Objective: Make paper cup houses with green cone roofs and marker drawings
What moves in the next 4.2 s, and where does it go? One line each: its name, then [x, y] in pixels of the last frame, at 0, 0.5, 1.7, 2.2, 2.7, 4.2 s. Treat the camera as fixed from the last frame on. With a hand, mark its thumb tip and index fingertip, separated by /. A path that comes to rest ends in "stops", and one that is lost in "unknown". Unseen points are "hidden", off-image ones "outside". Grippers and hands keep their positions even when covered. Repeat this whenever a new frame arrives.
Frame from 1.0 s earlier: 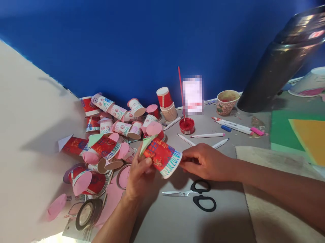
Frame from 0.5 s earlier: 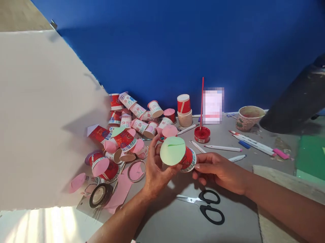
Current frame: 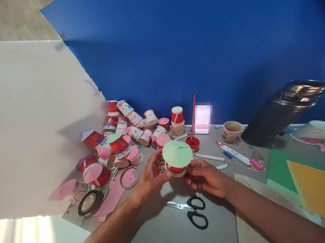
red paper cup house with green cone roof: [177, 161] [178, 165] [92, 123] [105, 125] [108, 129] [108, 129]
left hand: [172, 171]/[169, 151] [175, 181]/[169, 153] [94, 124]/[93, 124] [111, 126]/[108, 126] [94, 147]/[87, 141] [132, 188]/[134, 191]
right hand: [185, 169]/[181, 172] [186, 173]/[184, 177] [183, 179]/[181, 187] [182, 181]/[182, 188] [183, 178]/[183, 187] [183, 186]/[185, 193]

